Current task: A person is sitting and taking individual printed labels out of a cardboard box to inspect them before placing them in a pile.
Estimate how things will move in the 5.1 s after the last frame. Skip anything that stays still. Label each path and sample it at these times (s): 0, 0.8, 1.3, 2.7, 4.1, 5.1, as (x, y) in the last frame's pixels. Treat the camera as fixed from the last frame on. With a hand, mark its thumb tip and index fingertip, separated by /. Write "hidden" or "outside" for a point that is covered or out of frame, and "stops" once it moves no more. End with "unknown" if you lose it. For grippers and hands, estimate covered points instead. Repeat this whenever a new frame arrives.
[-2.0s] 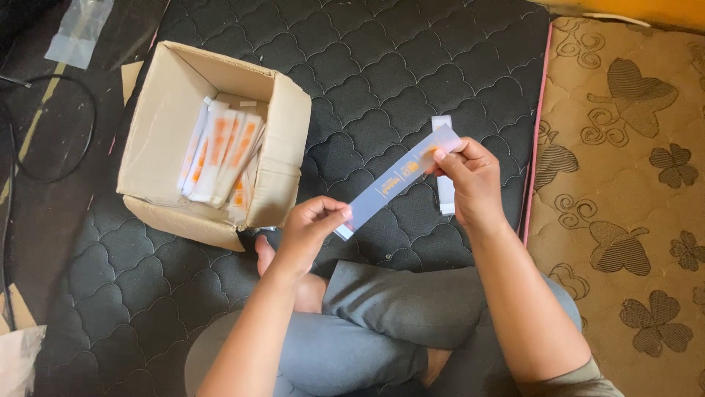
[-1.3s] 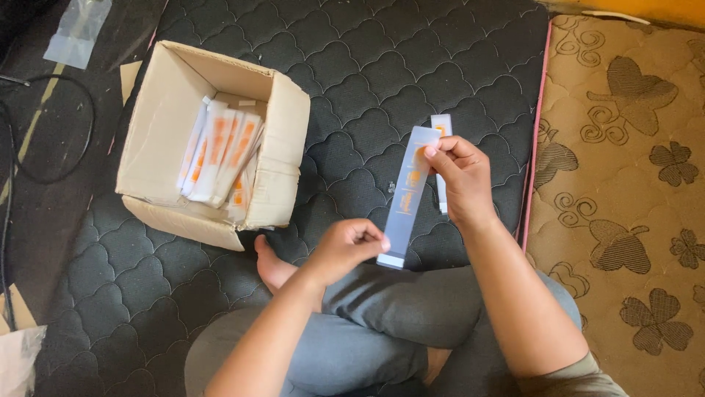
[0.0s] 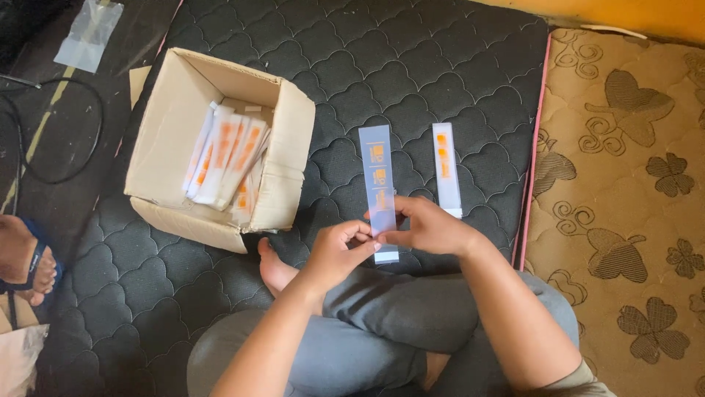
translucent label strip with orange print: (379, 193) (394, 204) (400, 212) (389, 222) (392, 232) (394, 200)
left hand: (376, 245)/(378, 238) (382, 254)/(383, 246) (386, 260)/(388, 254) (389, 219)/(400, 224) (404, 248)/(404, 248) (375, 260)/(373, 256)
right hand: (380, 242)/(373, 225) (383, 207)/(384, 210) (399, 185)/(389, 192) (395, 182)/(381, 187) (398, 180)/(385, 185) (425, 162)/(415, 166)

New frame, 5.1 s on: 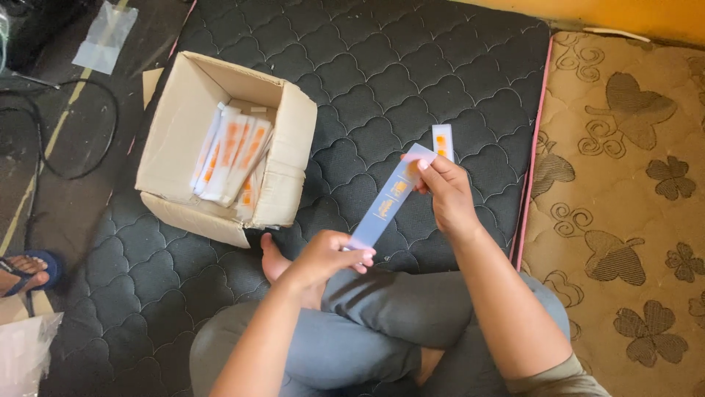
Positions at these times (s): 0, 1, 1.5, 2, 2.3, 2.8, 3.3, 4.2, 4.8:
translucent label strip with orange print: (390, 198) (372, 179) (372, 181) (374, 179) (373, 180) (373, 180) (372, 175) (380, 185) (404, 205)
left hand: (371, 256)/(370, 252) (314, 191)/(317, 190) (315, 191)/(313, 191) (313, 192)/(312, 189) (312, 192)/(312, 190) (313, 192)/(313, 190) (304, 192)/(306, 186) (318, 200)/(309, 186) (345, 213)/(335, 201)
right hand: (420, 162)/(410, 166) (433, 180)/(439, 181) (433, 185)/(438, 185) (432, 182)/(439, 183) (433, 182)/(440, 183) (432, 182)/(440, 182) (434, 177)/(439, 168) (452, 166)/(441, 146) (361, 217)/(356, 192)

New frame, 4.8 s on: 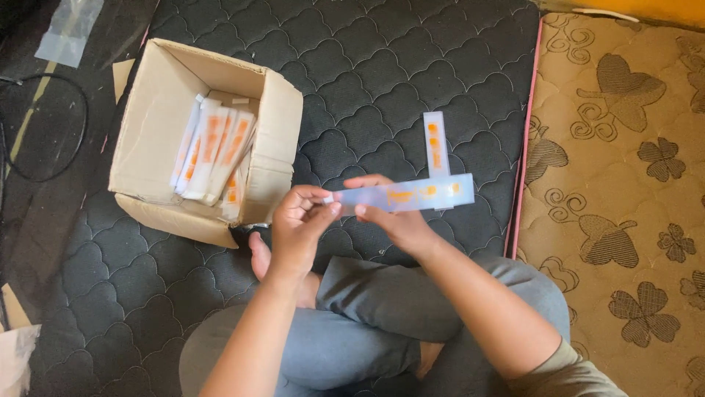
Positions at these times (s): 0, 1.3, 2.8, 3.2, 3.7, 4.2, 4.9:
translucent label strip with orange print: (399, 196) (373, 187) (335, 214) (327, 207) (353, 182) (351, 184) (403, 175)
left hand: (337, 207)/(326, 195) (308, 195)/(296, 186) (370, 213)/(364, 203) (346, 200)/(354, 196) (285, 185)/(290, 174) (286, 183)/(283, 170) (357, 222)/(358, 207)
right hand: (354, 211)/(347, 184) (385, 182)/(371, 170) (372, 211)/(360, 196) (382, 201)/(371, 187) (412, 181)/(402, 164) (402, 193)/(399, 165) (442, 137)/(453, 117)

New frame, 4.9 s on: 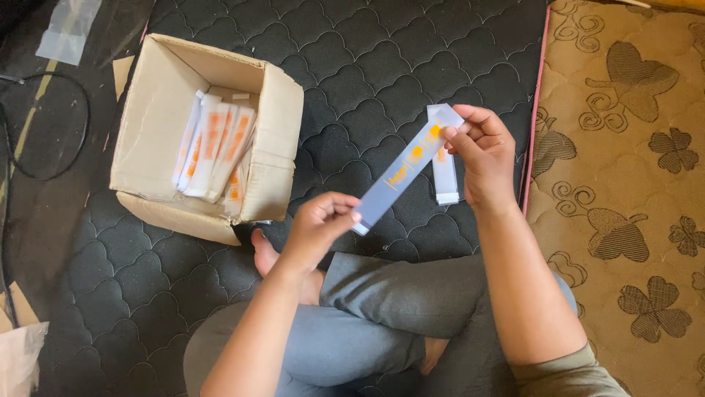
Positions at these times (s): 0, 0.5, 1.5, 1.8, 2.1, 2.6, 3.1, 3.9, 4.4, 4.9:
translucent label strip with orange print: (405, 169) (412, 191) (461, 156) (457, 147) (447, 154) (441, 155) (431, 147) stops
translucent label strip with orange print: hidden hidden hidden hidden hidden hidden hidden hidden (209, 154) (199, 166)
left hand: (359, 217)/(360, 202) (396, 252)/(399, 239) (433, 220)/(428, 205) (442, 203)/(438, 196) (435, 202)/(432, 195) (435, 204)/(430, 195) (375, 166)/(375, 162) (206, 179)/(213, 180) (191, 173)/(207, 176) (174, 171)/(184, 160)
right hand: (446, 130)/(457, 109) (427, 139)/(435, 116) (478, 138)/(498, 94) (467, 121)/(475, 108) (453, 130)/(458, 120) (450, 131)/(456, 122) (435, 125)/(437, 114) (204, 153)/(196, 141) (226, 161)/(218, 145) (223, 167)/(211, 148)

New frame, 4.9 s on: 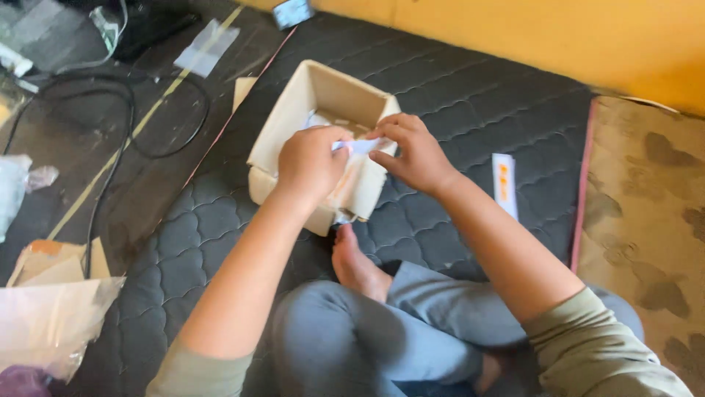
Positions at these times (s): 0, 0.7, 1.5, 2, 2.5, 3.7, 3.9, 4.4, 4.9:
translucent label strip with orange print: (358, 149) (504, 203) (430, 196) (460, 188) (478, 193) (469, 185) (473, 190) (483, 207) (483, 208)
left hand: (344, 147)/(348, 143) (513, 188)/(496, 162) (414, 187)/(413, 181) (404, 186)/(405, 181) (422, 180)/(409, 170) (413, 185)/(406, 175) (417, 187)/(408, 174) (440, 200)/(431, 186) (440, 201)/(433, 186)
right hand: (372, 154)/(369, 138) (486, 190)/(486, 192) (456, 208)/(456, 161) (496, 202)/(502, 186) (506, 198)/(508, 191) (486, 193)/(479, 177) (470, 198)/(463, 180) (443, 207)/(436, 190) (439, 205)/(433, 191)

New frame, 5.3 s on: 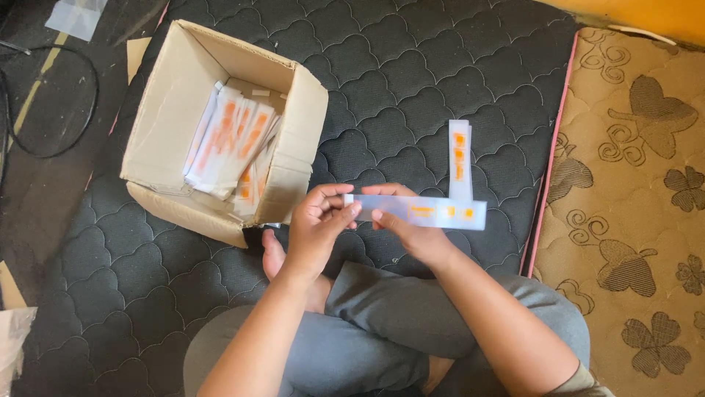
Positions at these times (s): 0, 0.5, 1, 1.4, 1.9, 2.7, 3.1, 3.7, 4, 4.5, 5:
translucent label strip with orange print: (415, 211) (406, 172) (428, 168) (404, 187) (401, 179) (401, 180) (410, 188) (418, 198) (413, 202) (407, 198) (405, 209)
left hand: (358, 208)/(350, 189) (340, 195)/(330, 184) (393, 236)/(385, 217) (405, 256)/(401, 247) (398, 248)/(397, 233) (396, 249)/(396, 234) (401, 253)/(402, 241) (405, 259)/(406, 244) (415, 268)/(417, 246) (421, 195)/(417, 206) (416, 198)/(415, 208)
right hand: (368, 213)/(363, 192) (421, 171)/(421, 166) (429, 157)/(432, 152) (403, 174)/(404, 163) (396, 231)/(390, 202) (397, 212)/(395, 202) (403, 192)/(398, 194) (426, 146)/(410, 148) (423, 149)/(407, 151) (408, 158)/(395, 164) (405, 160)/(391, 165)

